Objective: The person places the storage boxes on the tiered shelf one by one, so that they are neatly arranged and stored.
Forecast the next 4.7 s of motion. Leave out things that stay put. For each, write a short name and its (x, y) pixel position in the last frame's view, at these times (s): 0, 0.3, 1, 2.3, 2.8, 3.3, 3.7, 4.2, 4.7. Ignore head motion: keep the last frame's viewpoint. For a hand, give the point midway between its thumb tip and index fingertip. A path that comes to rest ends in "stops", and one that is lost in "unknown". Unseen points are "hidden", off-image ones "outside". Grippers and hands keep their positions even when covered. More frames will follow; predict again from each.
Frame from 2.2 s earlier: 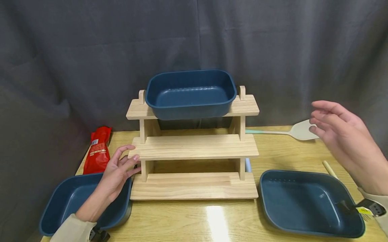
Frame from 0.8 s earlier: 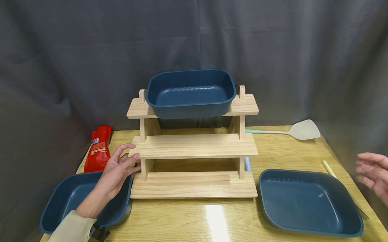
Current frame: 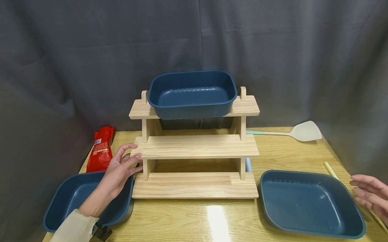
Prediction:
dark blue plastic storage box: (310, 203) (310, 203) (310, 203) (323, 187) (316, 177) (307, 167) (299, 157) (270, 152) (246, 152)
right hand: (347, 180) (340, 184) (334, 187) (354, 177) unknown

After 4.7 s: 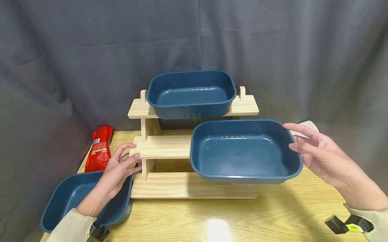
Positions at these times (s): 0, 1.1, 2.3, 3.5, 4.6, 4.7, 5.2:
dark blue plastic storage box: (246, 151) (205, 148) (195, 139) (194, 138) (192, 135) stops
right hand: (284, 134) (241, 133) (231, 128) (231, 136) (229, 129) stops

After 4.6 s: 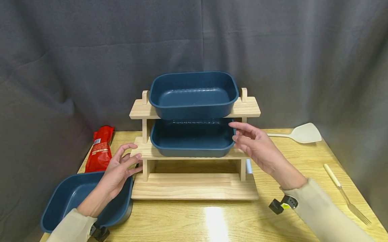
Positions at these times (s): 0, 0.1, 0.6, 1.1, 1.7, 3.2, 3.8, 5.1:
left hand: (142, 149) (143, 149) (143, 148) (143, 148) (131, 148) (74, 166) (63, 174) (67, 189)
right hand: (230, 130) (230, 130) (231, 130) (240, 131) (250, 136) (247, 143) stops

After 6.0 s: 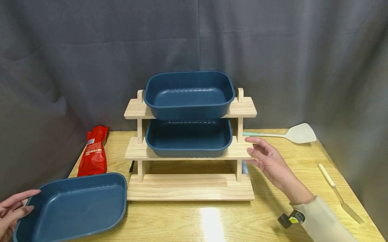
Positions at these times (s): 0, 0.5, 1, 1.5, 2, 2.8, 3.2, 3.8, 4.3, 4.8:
dark blue plastic storage box: (73, 208) (70, 209) (79, 207) (89, 205) (107, 202) (132, 197) (145, 199) (163, 197) (175, 193) (185, 191)

